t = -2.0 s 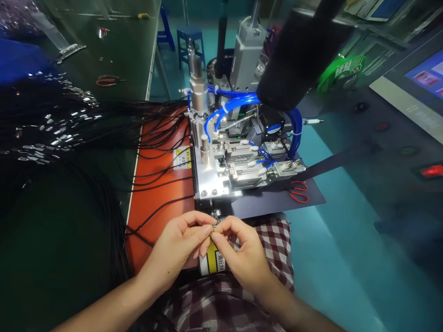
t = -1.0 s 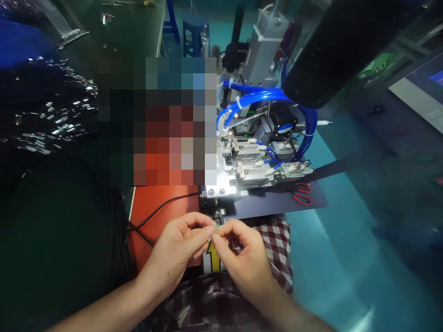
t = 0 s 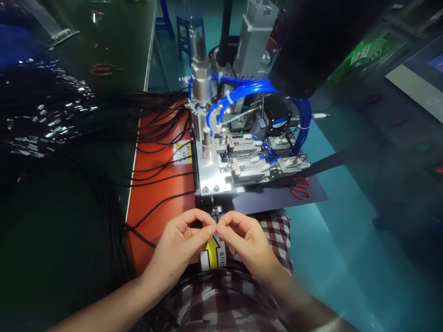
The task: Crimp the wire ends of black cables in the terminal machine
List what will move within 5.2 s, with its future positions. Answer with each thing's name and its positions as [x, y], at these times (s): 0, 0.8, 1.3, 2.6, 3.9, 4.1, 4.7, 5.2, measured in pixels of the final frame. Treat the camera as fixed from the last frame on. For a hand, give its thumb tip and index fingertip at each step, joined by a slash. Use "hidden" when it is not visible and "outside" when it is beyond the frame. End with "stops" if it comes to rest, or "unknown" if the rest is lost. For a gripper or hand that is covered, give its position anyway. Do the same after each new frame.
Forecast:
black cable with stripped wire end: [213, 229] [214, 211] stops
left hand: [217, 223]/[212, 228] [208, 213]/[214, 212] [201, 216]/[211, 210] [203, 217]/[214, 209] stops
right hand: [217, 226]/[222, 235] [228, 206]/[231, 213] [224, 207]/[227, 213] [226, 207]/[226, 212] [226, 205]/[225, 210] [226, 205]/[227, 211] [221, 203]/[222, 210] [226, 205]/[227, 210]

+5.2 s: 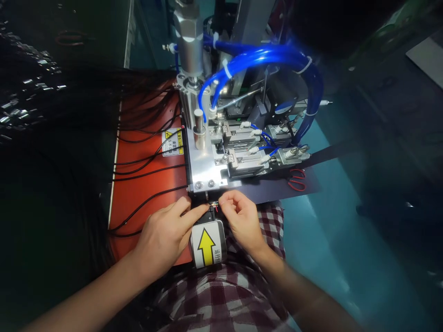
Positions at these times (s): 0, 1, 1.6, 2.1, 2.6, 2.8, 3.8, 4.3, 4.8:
black cable with stripped wire end: [208, 207] [210, 207] [211, 205] [210, 206] [213, 203] [213, 206] hidden [167, 194] [167, 194]
left hand: [198, 216]/[208, 206] [195, 216]/[206, 205] [195, 216]/[207, 206] [191, 219]/[208, 206] [198, 220]/[213, 206] [200, 219]/[214, 205] [173, 222]/[178, 198] [128, 307]/outside unknown
right hand: [221, 200]/[221, 205] [222, 204]/[222, 210] [220, 198]/[221, 208] [221, 196]/[222, 208] [220, 195]/[219, 206] [220, 195]/[220, 206] [246, 202]/[238, 210] [255, 206]/[248, 215] [259, 205]/[251, 213]

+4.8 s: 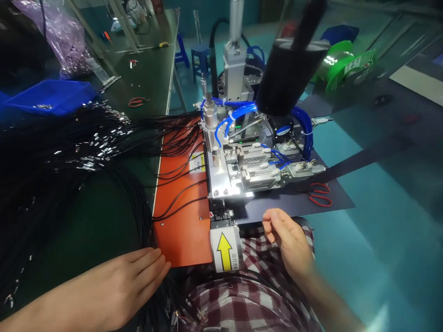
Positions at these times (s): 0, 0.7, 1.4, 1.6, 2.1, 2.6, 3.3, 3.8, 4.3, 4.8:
black cable with stripped wire end: hidden [209, 230] [233, 246] [234, 232] [232, 229] [233, 227] [232, 229] [234, 234] [233, 227] [231, 226]
right hand: [271, 212]/[265, 220] [252, 219]/[244, 227] [253, 229]/[249, 235] [251, 225]/[249, 231] [236, 229]/[241, 231] [236, 229]/[238, 234] [237, 229]/[237, 231] [238, 223]/[241, 232] [238, 227]/[240, 231] [239, 224]/[237, 226]

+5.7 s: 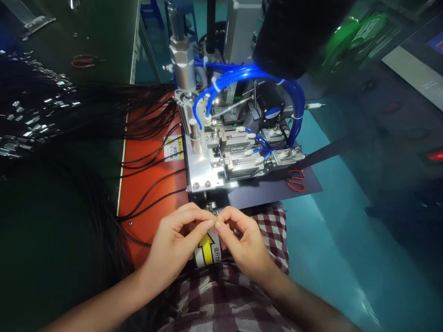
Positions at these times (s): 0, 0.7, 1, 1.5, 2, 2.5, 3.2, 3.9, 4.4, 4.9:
black cable with stripped wire end: [213, 220] [209, 206] [209, 205] [209, 205] [209, 206] [210, 206] [208, 207] stops
left hand: [213, 222]/[218, 225] [194, 215]/[208, 207] [194, 216]/[209, 206] [195, 216]/[209, 206] [195, 217]/[208, 206] [193, 218]/[207, 206] [192, 219]/[206, 207] [191, 218]/[207, 206] [192, 218]/[207, 206] [193, 215]/[204, 208]
right hand: [216, 223]/[219, 233] [218, 201]/[221, 208] [218, 201]/[222, 208] [218, 200]/[221, 209] [218, 201]/[221, 209] [218, 201]/[220, 209] [214, 197]/[215, 204] [218, 200]/[219, 207] [220, 206]/[220, 212] [218, 198]/[219, 207]

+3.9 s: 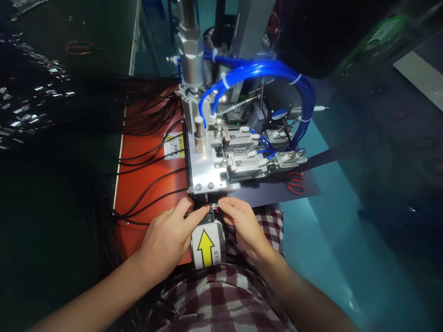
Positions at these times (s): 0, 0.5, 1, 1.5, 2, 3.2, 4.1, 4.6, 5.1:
black cable with stripped wire end: [209, 207] [209, 209] [207, 207] [207, 208] [211, 207] [168, 193] stops
left hand: [191, 219]/[207, 207] [193, 219]/[208, 207] [194, 217]/[205, 209] [191, 217]/[203, 212] [201, 223]/[214, 209] [173, 242]/[179, 216] unknown
right hand: [220, 201]/[220, 208] [222, 208]/[221, 214] [220, 199]/[220, 209] [218, 200]/[220, 208] [223, 195]/[220, 211] [234, 200]/[228, 210] [245, 206]/[242, 218] [248, 214]/[243, 227] [222, 245]/[221, 232]

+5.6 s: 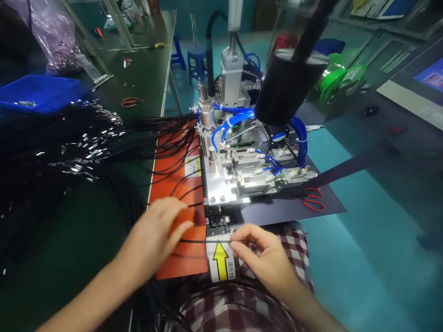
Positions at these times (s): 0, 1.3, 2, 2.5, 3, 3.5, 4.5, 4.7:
black cable with stripped wire end: [216, 242] [208, 245] [226, 233] [222, 236] [222, 237] [220, 235] stops
left hand: [189, 225]/[189, 213] [158, 185]/[165, 174] [225, 236]/[231, 230] [222, 238]/[226, 229] [222, 239]/[228, 230] [221, 238]/[226, 232] [219, 232]/[221, 230] [220, 234]/[222, 232]
right hand: [231, 242]/[231, 244] [224, 241]/[224, 244] [243, 224]/[241, 224] [231, 230]/[233, 236] [229, 231]/[229, 236] [225, 236]/[225, 246] [228, 235]/[228, 241] [226, 233]/[230, 241]

